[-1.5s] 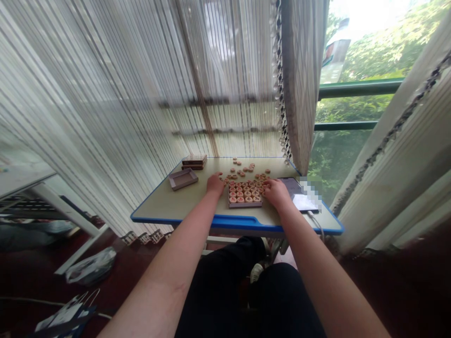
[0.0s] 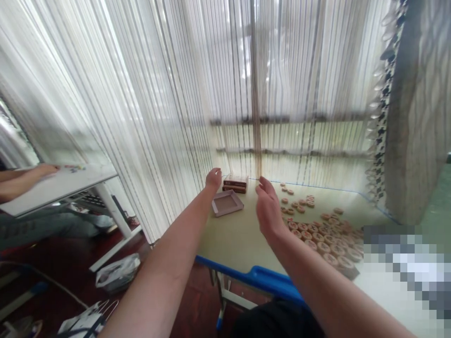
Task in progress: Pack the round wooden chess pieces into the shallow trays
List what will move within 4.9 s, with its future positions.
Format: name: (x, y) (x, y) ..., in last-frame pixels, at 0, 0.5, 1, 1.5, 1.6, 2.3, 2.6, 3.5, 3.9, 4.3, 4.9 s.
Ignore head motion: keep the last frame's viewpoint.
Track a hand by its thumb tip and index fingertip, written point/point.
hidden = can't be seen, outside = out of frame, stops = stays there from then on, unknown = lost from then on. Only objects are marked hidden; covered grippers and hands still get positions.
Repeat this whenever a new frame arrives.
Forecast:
printed brown box lid: (235, 182) (235, 182) (234, 184) (239, 178) (240, 178) (316, 204) (323, 227) (314, 236) (312, 238) (310, 239) (311, 247)
left hand: (219, 172)/(221, 171) (218, 172)/(225, 180) (224, 183)/(225, 187) (226, 185)/(224, 177) (227, 183)/(224, 175) (299, 235)/(298, 213) (313, 251)/(309, 228) (311, 257)/(306, 242) (316, 262)/(305, 237) (320, 265)/(302, 236) (324, 269)/(303, 247)
right hand: (258, 185)/(258, 176) (242, 184)/(242, 178) (243, 187)/(245, 185) (248, 187)/(252, 184) (248, 186)/(250, 184) (357, 229)/(355, 218) (369, 253)/(355, 248) (352, 257)/(342, 245) (350, 258)/(338, 245) (343, 261)/(335, 250) (342, 265)/(333, 250)

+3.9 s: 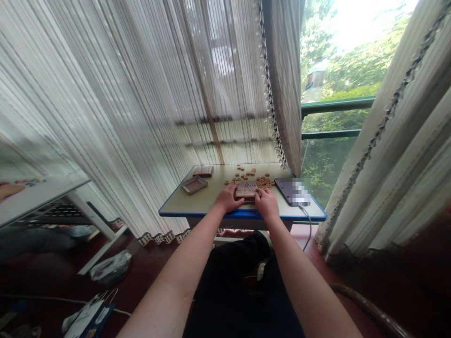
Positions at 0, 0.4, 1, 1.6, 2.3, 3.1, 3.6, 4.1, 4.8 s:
printed brown box lid: (246, 191) (245, 191) (245, 195) (243, 197) (243, 201) (258, 163) (267, 162) stops
pile of round wooden chess pieces: (256, 178) (256, 178) (256, 178) (256, 178) (256, 178) (256, 178) (256, 178) (256, 178) (244, 179)
left hand: (243, 199)/(239, 189) (245, 200)/(239, 189) (246, 201)/(239, 195) (247, 203)/(241, 192) (236, 195)/(234, 193) (251, 162)/(250, 162) (263, 161)/(260, 161) (262, 161)/(260, 161) (246, 168)/(248, 168)
right hand: (258, 193)/(257, 190) (256, 196)/(255, 193) (254, 197)/(253, 193) (253, 198)/(251, 190) (250, 215)/(249, 196) (265, 165)/(264, 164) (269, 167)/(269, 166) (265, 173)/(263, 176) (245, 180)/(245, 179)

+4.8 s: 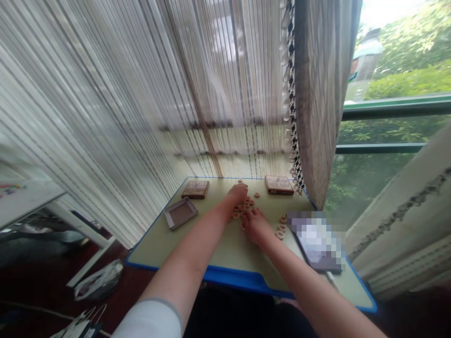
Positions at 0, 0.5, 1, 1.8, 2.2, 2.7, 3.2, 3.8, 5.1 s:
shallow white cardboard tray: (180, 213) (180, 213) (180, 213) (181, 215) (194, 240) (213, 247) (222, 245) (224, 247) (230, 248)
pile of round wooden chess pieces: (246, 209) (250, 221) (245, 216) stops
left hand: (250, 191)/(251, 190) (254, 197)/(256, 197) (247, 186)/(247, 187) (198, 222)/(196, 219) (207, 259)/(209, 255) (211, 250)/(205, 232) (212, 231)/(206, 220) (214, 201)/(215, 199) (222, 231)/(225, 229)
right hand: (246, 215)/(246, 210) (260, 218)/(259, 210) (255, 214)/(253, 209) (270, 206)/(264, 206) (269, 217)/(264, 218) (266, 249)/(264, 239) (269, 241)/(264, 231) (244, 223)/(244, 224) (234, 240)/(232, 235)

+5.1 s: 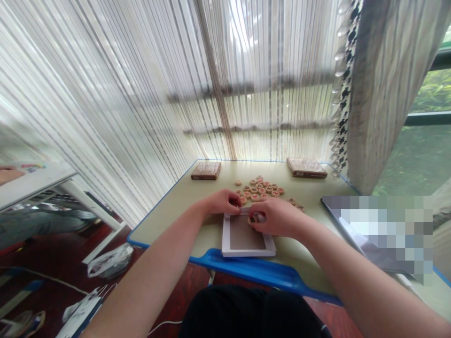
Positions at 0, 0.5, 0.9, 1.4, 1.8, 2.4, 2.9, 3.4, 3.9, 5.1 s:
shallow white cardboard tray: (247, 233) (249, 232) (247, 233) (245, 225) (245, 222) (245, 221) (245, 221) stops
round wooden chess piece: hidden hidden hidden hidden hidden (248, 216) (251, 216) (256, 213) stops
left hand: (239, 212)/(242, 210) (239, 212)/(242, 210) (240, 211)/(243, 207) (241, 204)/(241, 204) (240, 205)/(240, 202) (239, 203)/(239, 201) (239, 204)/(239, 201) (239, 204)/(239, 202) (240, 204)/(239, 201) (234, 192)/(240, 187)
right hand: (254, 222)/(251, 218) (258, 215)/(258, 213) (259, 192)/(254, 186) (265, 195)/(260, 193) (266, 196)/(267, 195) (248, 214)/(248, 214) (254, 219)/(250, 215) (256, 215)/(251, 214) (258, 216)/(251, 214) (262, 197)/(258, 196)

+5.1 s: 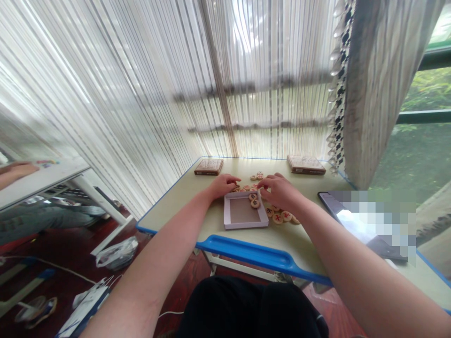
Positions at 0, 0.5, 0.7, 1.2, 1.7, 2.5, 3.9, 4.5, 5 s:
round wooden chess piece: hidden (236, 184) (240, 183) (249, 183) (254, 192) stops
left hand: (235, 186)/(241, 182) (241, 188)/(238, 184) (244, 185)/(240, 181) (250, 184)/(250, 181) (243, 193)/(245, 190) (245, 196)/(246, 192) (253, 198)/(245, 195) (246, 190)/(248, 191) (231, 178)/(234, 178)
right hand: (261, 190)/(257, 189) (262, 187)/(258, 187) (257, 189)/(254, 187) (252, 186)/(249, 180) (255, 197)/(257, 193) (253, 197)/(253, 194) (257, 193)/(259, 191) (256, 196)/(255, 193) (255, 198)/(255, 194)

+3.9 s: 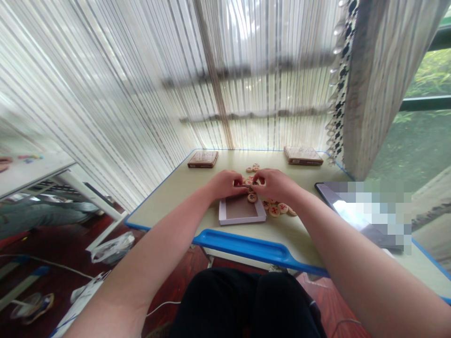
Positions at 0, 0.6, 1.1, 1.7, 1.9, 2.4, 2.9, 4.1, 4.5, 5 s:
left hand: (248, 190)/(241, 187) (241, 183)/(243, 183) (226, 170)/(229, 170) (231, 177)/(230, 173) (229, 177)/(230, 172) (224, 176)/(230, 172) (225, 176)/(230, 174) (229, 180)/(229, 176) (229, 173)/(229, 175) (226, 178)/(230, 177)
right hand: (252, 186)/(254, 183) (251, 188)/(251, 185) (251, 190)/(251, 186) (257, 176)/(257, 174) (260, 173)/(260, 171) (273, 179)/(274, 177) (289, 179)/(284, 177) unknown

